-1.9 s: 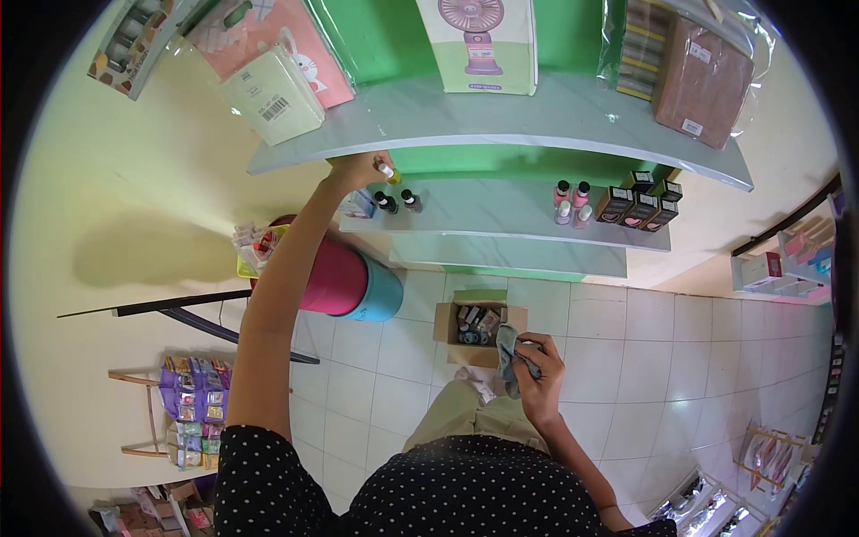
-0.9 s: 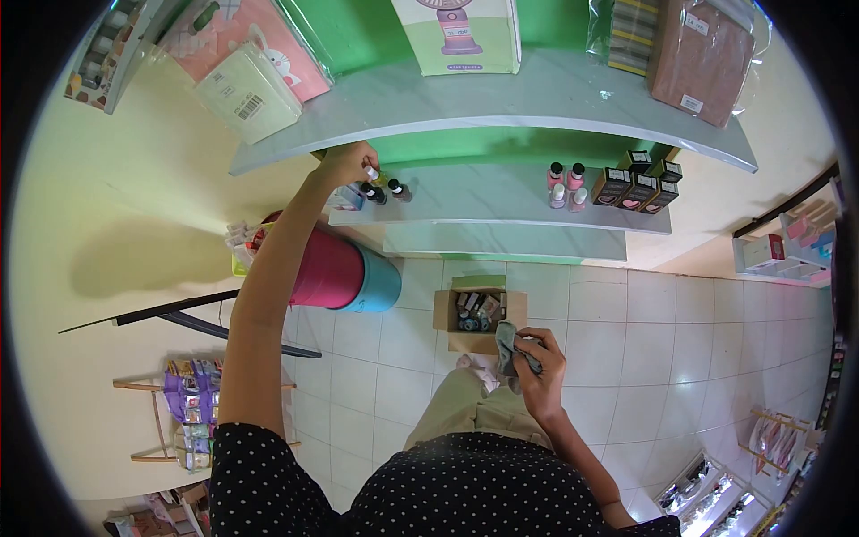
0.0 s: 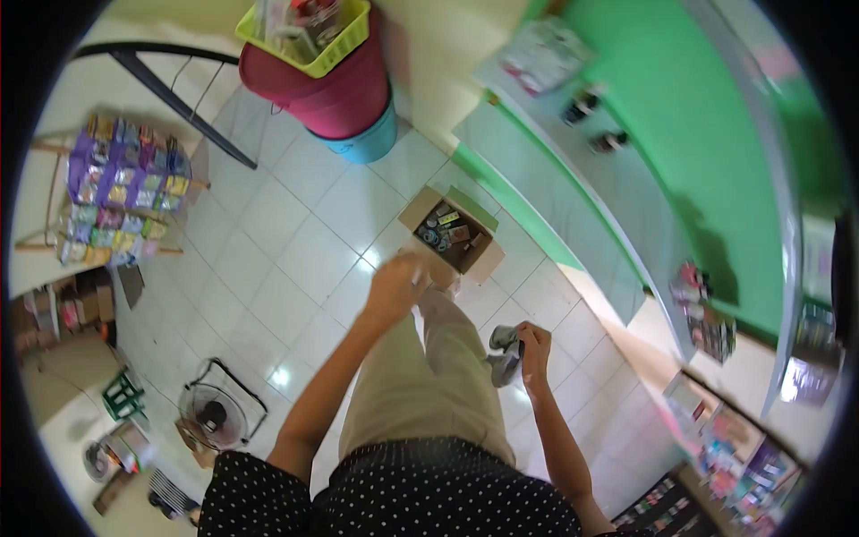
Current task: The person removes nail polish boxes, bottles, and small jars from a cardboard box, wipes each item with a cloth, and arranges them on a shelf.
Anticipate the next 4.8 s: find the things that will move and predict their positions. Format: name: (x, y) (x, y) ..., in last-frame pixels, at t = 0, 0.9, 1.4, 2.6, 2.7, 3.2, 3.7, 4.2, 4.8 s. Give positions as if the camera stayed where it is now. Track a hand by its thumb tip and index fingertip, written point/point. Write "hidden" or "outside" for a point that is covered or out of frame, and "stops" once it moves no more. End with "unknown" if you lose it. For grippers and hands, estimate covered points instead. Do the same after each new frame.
gray cleaning cloth: (505, 356) (460, 268) (454, 260) (570, 342) (587, 349) (604, 392) (608, 391) (608, 388) (596, 391)
pink nail polish with white cap: hidden hidden (456, 244) hidden hidden (658, 124) (619, 115) (614, 116) (610, 117)
left hand: (422, 278)/(422, 269) (402, 311)/(402, 303) (408, 306)/(408, 303) (552, 331)/(567, 303) (567, 322)/(579, 299) (659, 132)/(664, 111) (613, 117)/(622, 108) (611, 112)/(618, 106) (643, 84)/(669, 79)
right hand: (520, 330)/(513, 336) (455, 246)/(465, 252) (449, 244)/(456, 249) (560, 363)/(585, 346) (569, 375)/(594, 360) (605, 402)/(615, 391) (608, 400)/(617, 389) (607, 396)/(616, 385) (601, 396)/(606, 386)

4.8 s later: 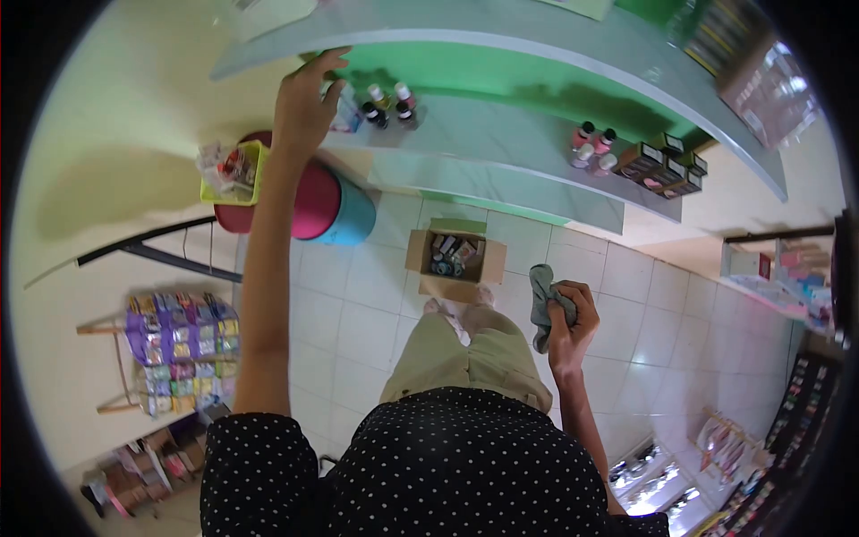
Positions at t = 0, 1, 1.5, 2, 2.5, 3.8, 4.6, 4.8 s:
gray cleaning cloth: (545, 303) (472, 271) (452, 268) (436, 275) (369, 288) (562, 337) (492, 330) (473, 303)
peach nail polish with white cap: hidden hidden hidden (425, 275) (356, 304) (518, 129) stops
left hand: (342, 85)/(351, 63) (444, 331)/(444, 325) (434, 320)/(435, 317) (406, 312)/(418, 310) (361, 308)/(363, 281) (514, 144)/(521, 125) (387, 280)/(379, 265) (413, 325)/(408, 313)
right hand: (555, 305)/(554, 293) (453, 261)/(458, 256) (446, 254)/(453, 249) (428, 276)/(430, 266) (345, 264)/(357, 261) (574, 330)/(578, 329) (496, 303)/(503, 308) (471, 288)/(470, 283)

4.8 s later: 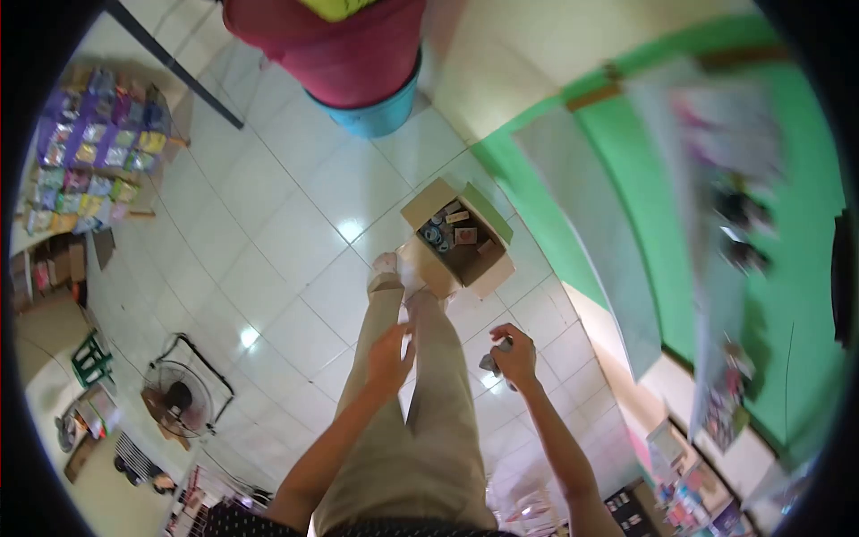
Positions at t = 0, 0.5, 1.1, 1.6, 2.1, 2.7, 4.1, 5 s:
gray cleaning cloth: (493, 361) (457, 246) (446, 243) (437, 286) (505, 524) (610, 520) (598, 507) (589, 465)
dark nail polish with black cap: hidden hidden hidden (432, 263) (517, 499) (746, 389) (738, 325) (738, 325)
left hand: (411, 345)/(413, 327) (410, 333)/(410, 324) (409, 328)/(408, 319) (396, 287)/(402, 278) (549, 531)/(559, 474) (738, 395)/(751, 371) (764, 395)/(773, 379) (590, 438)/(615, 406)
right hand: (501, 344)/(503, 337) (453, 228)/(468, 224) (450, 224)/(470, 222) (423, 285)/(437, 247) (511, 524)/(515, 446) (633, 512)/(640, 502) (620, 499)/(619, 492) (629, 455)/(622, 436)

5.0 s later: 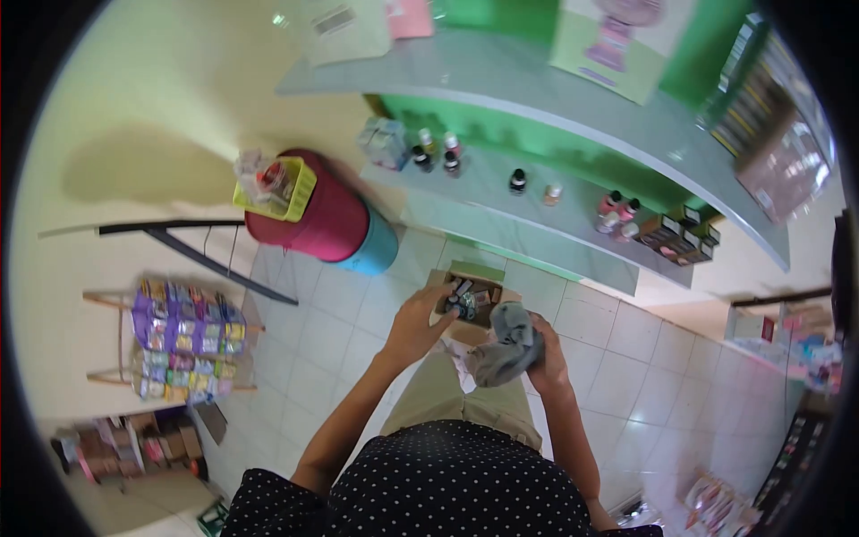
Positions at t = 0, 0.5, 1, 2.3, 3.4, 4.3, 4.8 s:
gray cleaning cloth: (506, 345) (566, 274) (498, 221) (605, 260) (464, 316) (454, 308) (539, 267)
small purple jar: hidden hidden hidden hidden hidden (436, 290) (485, 227)
small blue jar: hidden hidden hidden hidden hidden (447, 284) (527, 241)
left hand: (454, 314)/(452, 288) (404, 322)/(399, 306) (408, 356)/(407, 348) (412, 352)/(411, 345) (445, 359)/(444, 354) (439, 295)/(437, 287) (484, 222)/(486, 215)
right hand: (537, 322)/(522, 313) (582, 264)/(585, 269) (483, 213)/(489, 200) (590, 248)/(606, 249) (460, 315)/(467, 307) (450, 289)/(455, 285) (533, 243)/(541, 237)

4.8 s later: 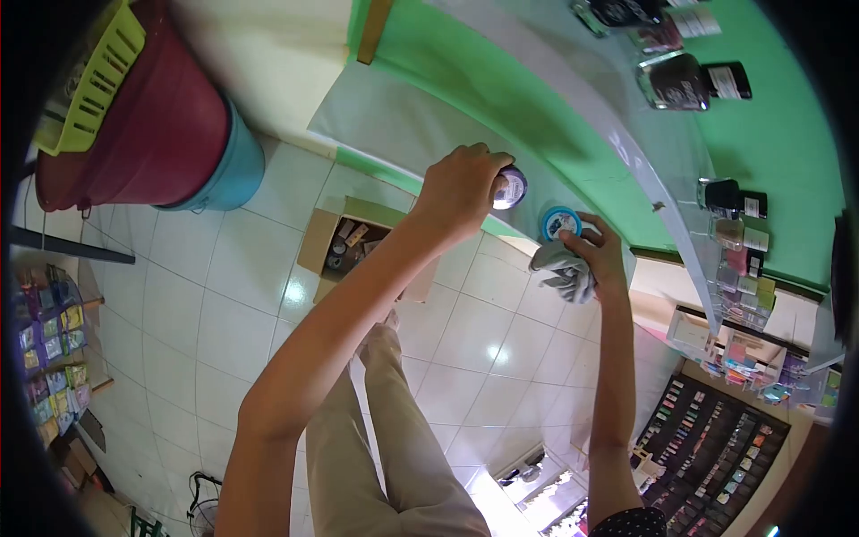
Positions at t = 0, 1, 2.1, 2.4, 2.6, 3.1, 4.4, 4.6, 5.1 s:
gray cleaning cloth: (564, 270) (563, 252) (508, 315) (515, 333) (541, 305) (537, 311) (565, 251) (565, 257) (452, 387)
small purple jar: (506, 187) (526, 194) (535, 193) (532, 184) (530, 187) (527, 187) (530, 190) (531, 188) (523, 187)
small blue jar: (561, 226) (563, 215) (561, 215) (561, 215) (561, 215) (514, 290) (558, 216) stops
left hand: (506, 177)/(506, 161) (519, 206)/(538, 172) (549, 216)/(546, 175) (540, 208)/(547, 175) (536, 214)/(546, 174) (507, 286)/(505, 263) (529, 207)/(535, 163) (525, 213)/(533, 166) (408, 357)/(400, 324)
right hand: (566, 230)/(570, 220) (556, 232)/(573, 198) (511, 318)/(511, 312) (522, 331)/(521, 329) (549, 278)/(565, 284) (505, 316)/(525, 266) (553, 240)/(574, 204) (556, 238)/(573, 200) (447, 357)/(457, 358)

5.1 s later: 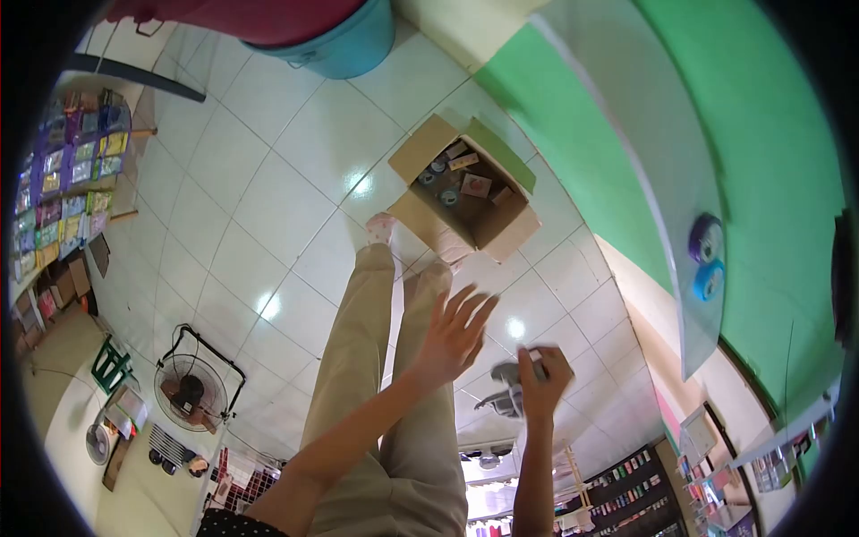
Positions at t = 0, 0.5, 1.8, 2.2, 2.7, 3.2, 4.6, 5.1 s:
gray cleaning cloth: (509, 387) (483, 196) (535, 377) (680, 357) (688, 321) (517, 377) (455, 295) (475, 362)
small blue jar: hidden hidden (520, 306) (712, 305) (717, 268) stops
small purple jar: hidden hidden (474, 190) (474, 190) (474, 190) hidden (395, 243) (495, 314)
left hand: (481, 333)/(494, 296) (418, 289)/(411, 267) (501, 280)/(539, 282) (678, 331)/(673, 293) (570, 346)/(571, 316) (463, 331)/(458, 309) (380, 256)/(405, 258) (456, 303)/(475, 288)
right hand: (521, 353)/(529, 360) (455, 201)/(449, 191) (516, 364)/(563, 326) (695, 326)/(735, 294) (699, 286)/(737, 258) (529, 344)/(543, 328) (429, 288)/(431, 246) (475, 319)/(490, 300)

